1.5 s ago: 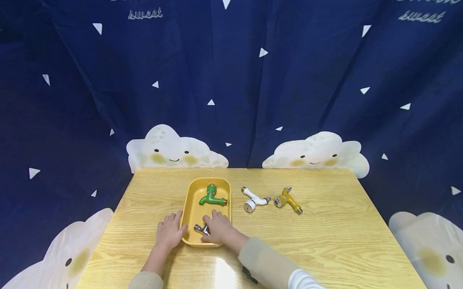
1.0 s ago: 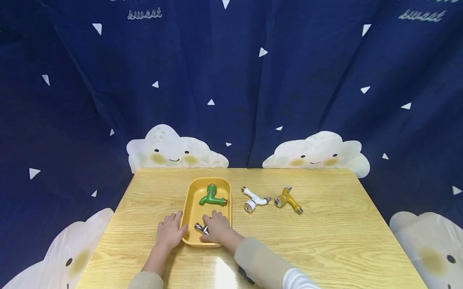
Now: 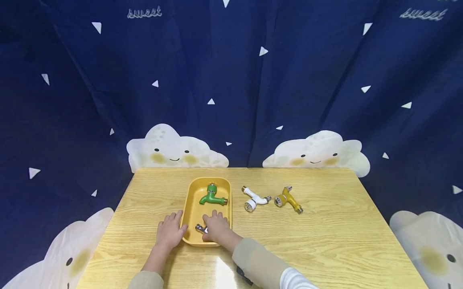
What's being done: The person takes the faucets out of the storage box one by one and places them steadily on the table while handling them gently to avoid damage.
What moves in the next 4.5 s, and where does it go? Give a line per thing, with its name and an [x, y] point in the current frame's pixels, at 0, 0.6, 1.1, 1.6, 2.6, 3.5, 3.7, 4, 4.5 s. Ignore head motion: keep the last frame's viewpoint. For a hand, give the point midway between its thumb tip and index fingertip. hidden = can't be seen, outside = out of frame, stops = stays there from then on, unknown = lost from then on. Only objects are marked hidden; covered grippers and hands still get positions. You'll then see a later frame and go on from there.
silver chrome faucet: [205, 230] [203, 225] [209, 212] [222, 207] [248, 213] [251, 221] stops
right hand: [207, 230] [206, 225] [210, 212] [223, 206] [250, 213] [251, 219] stops

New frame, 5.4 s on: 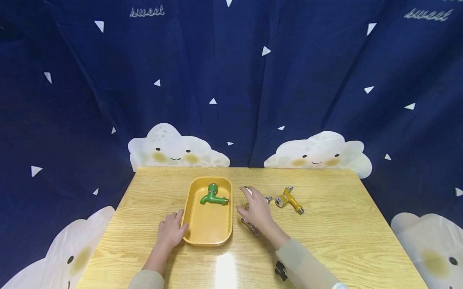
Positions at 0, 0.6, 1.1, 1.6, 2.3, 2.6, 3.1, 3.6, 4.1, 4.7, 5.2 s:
green faucet: [213, 196] [213, 196] [211, 196] [211, 196] [212, 195] [212, 195] [212, 197] [212, 202] [212, 204] [210, 208] [207, 203]
right hand: [241, 196] [221, 190] [213, 193] [212, 198] [210, 204] [210, 206] [212, 207] [213, 208] [212, 210] [210, 212] [208, 207]

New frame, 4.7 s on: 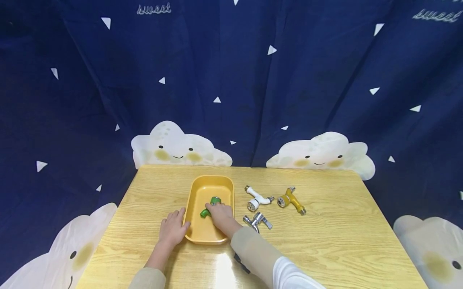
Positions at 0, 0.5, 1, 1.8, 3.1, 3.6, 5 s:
green faucet: [212, 206] [209, 201] [210, 196] [240, 194] [289, 211] [289, 216] [287, 218]
right hand: [212, 210] [210, 206] [211, 203] [242, 201] [287, 217] [289, 220] [287, 221]

